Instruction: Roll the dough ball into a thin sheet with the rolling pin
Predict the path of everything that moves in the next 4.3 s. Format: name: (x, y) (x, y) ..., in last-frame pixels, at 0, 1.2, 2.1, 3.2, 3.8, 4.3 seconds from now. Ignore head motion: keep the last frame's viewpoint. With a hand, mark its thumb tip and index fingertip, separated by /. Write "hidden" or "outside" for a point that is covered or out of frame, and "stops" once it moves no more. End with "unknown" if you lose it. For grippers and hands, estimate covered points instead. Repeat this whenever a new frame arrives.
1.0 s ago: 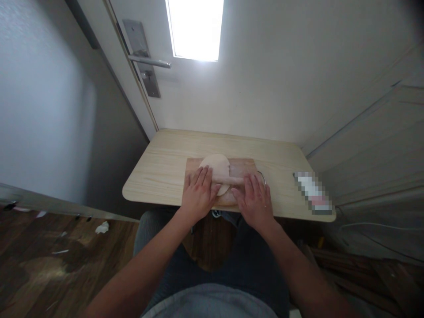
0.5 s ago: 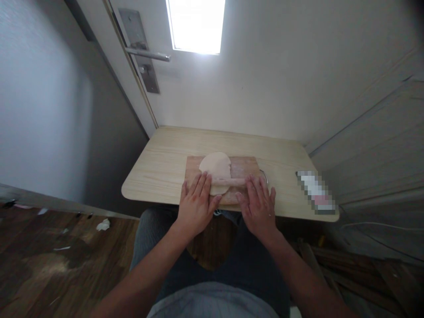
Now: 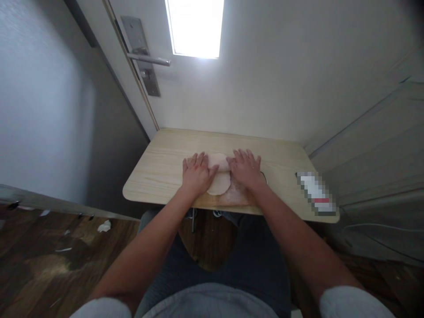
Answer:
wooden rolling pin: (224, 168) (223, 167) (224, 178) (224, 189) (225, 176) (223, 171)
left hand: (216, 167)/(209, 156) (216, 162)/(212, 155) (217, 188)/(212, 171) (216, 210)/(212, 189) (221, 176)/(213, 162) (212, 147)/(209, 146)
right hand: (230, 159)/(233, 152) (228, 158)/(234, 151) (232, 186)/(242, 171) (231, 211)/(245, 189) (232, 175)/(239, 166) (237, 153)/(241, 150)

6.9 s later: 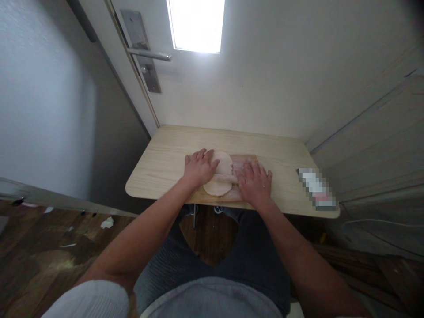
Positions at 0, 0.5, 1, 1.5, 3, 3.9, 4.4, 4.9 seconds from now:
wooden rolling pin: (225, 178) (225, 181) (226, 184) (226, 187) (224, 179) (221, 167) stops
left hand: (217, 161)/(213, 151) (217, 166)/(213, 155) (217, 172)/(213, 161) (216, 181)/(213, 166) (209, 168)/(208, 159) (203, 150)/(202, 148) (205, 150)/(202, 150) (210, 158)/(206, 155)
right hand: (239, 173)/(244, 164) (239, 177)/(245, 169) (240, 185)/(247, 172) (239, 194)/(249, 178) (232, 170)/(238, 161) (222, 150)/(227, 143) (222, 149)/(226, 144) (225, 155)/(229, 149)

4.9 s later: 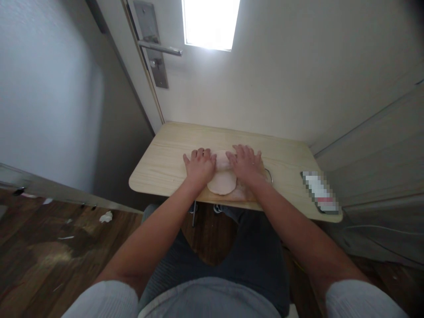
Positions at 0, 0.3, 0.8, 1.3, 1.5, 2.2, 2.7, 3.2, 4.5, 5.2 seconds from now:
wooden rolling pin: (226, 168) (225, 164) (224, 160) (222, 157) (222, 156) (223, 158) (224, 162) (225, 167) (224, 158) (225, 160)
left hand: (215, 156)/(211, 154) (214, 152)/(211, 148) (212, 147)/(210, 147) (208, 138)/(206, 140) (208, 135)/(206, 137) (211, 140)/(208, 143) (214, 149)/(212, 145) (217, 159)/(213, 151) (215, 141)/(212, 139) (216, 146)/(214, 142)
right hand: (230, 154)/(234, 148) (227, 152)/(231, 146) (223, 146)/(227, 142) (219, 138)/(227, 138) (221, 135)/(227, 136) (223, 136)/(231, 139) (226, 145)/(234, 143) (230, 157)/(237, 152) (226, 147)/(224, 142) unknown

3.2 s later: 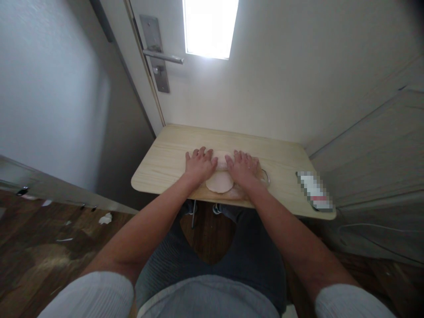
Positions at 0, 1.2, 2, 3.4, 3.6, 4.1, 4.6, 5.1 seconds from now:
wooden rolling pin: (223, 167) (222, 159) (224, 161) (224, 181) (224, 184) (225, 176) (225, 175) (224, 182)
left hand: (216, 159)/(213, 152) (214, 143)/(211, 140) (215, 147)/(213, 143) (215, 187)/(214, 170) (215, 191)/(214, 172) (217, 172)/(214, 159) (218, 169)/(214, 158) (213, 191)/(210, 174)
right hand: (228, 157)/(235, 153) (224, 148)/(223, 144) unknown

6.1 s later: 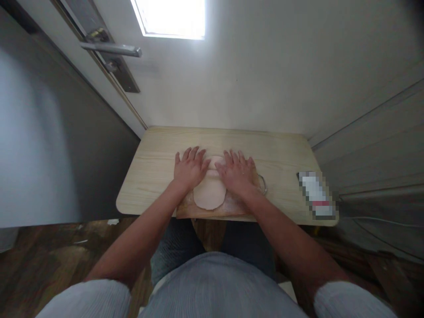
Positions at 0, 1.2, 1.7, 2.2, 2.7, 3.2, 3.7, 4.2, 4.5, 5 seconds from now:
wooden rolling pin: (214, 172) (214, 183) (213, 177) (213, 182) (214, 186) (212, 196) (213, 206) (214, 200) (225, 180) (243, 173)
flattened sheet of dough: (210, 182) (210, 183) (210, 183) (211, 183) (212, 184) (210, 188) (209, 192) (209, 189) stops
left hand: (209, 160)/(206, 150) (206, 180)/(205, 165) (209, 166)/(207, 154) (208, 175)/(207, 162) (206, 185)/(204, 169) (201, 206)/(200, 187) (200, 220)/(199, 200) (201, 217)/(197, 199) (208, 220)/(207, 207) (210, 215)/(210, 204)
right hand: (218, 164)/(225, 152) (218, 185)/(226, 169) (219, 169)/(226, 157) (217, 180)/(226, 164) (216, 192)/(226, 173) (215, 215)/(224, 194) (217, 226)/(223, 207) (223, 206)/(224, 198) (238, 192)/(240, 185) (250, 185)/(253, 181)

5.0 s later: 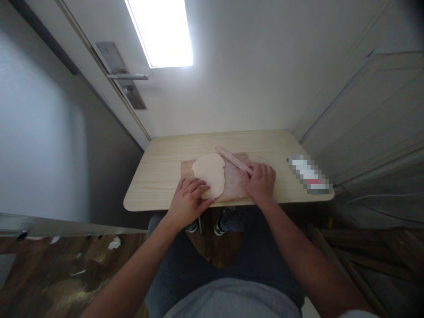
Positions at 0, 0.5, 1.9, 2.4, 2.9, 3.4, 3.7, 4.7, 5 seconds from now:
wooden rolling pin: (238, 163) (238, 163) (237, 162) (237, 162) (241, 162) (245, 162) (242, 165) (234, 171) (226, 181)
flattened sheet of dough: (209, 176) (209, 174) (209, 170) (204, 152) (206, 152) (212, 178) (238, 159) (212, 183) (211, 183)
left hand: (211, 199)/(210, 190) (210, 194)/(211, 190) (214, 186)/(214, 183) (198, 139)/(198, 140) (200, 133)/(201, 138) (202, 155)/(203, 159) (231, 134)/(232, 139) (191, 188)/(192, 188) (212, 167)/(211, 157)
right hand: (245, 171)/(248, 168) (245, 171)/(249, 169) (245, 171)/(250, 170) (244, 171)/(249, 170) (248, 171)/(252, 170) (250, 173)/(256, 170) (255, 175)/(256, 172) (243, 184)/(248, 180) (232, 194)/(237, 191)

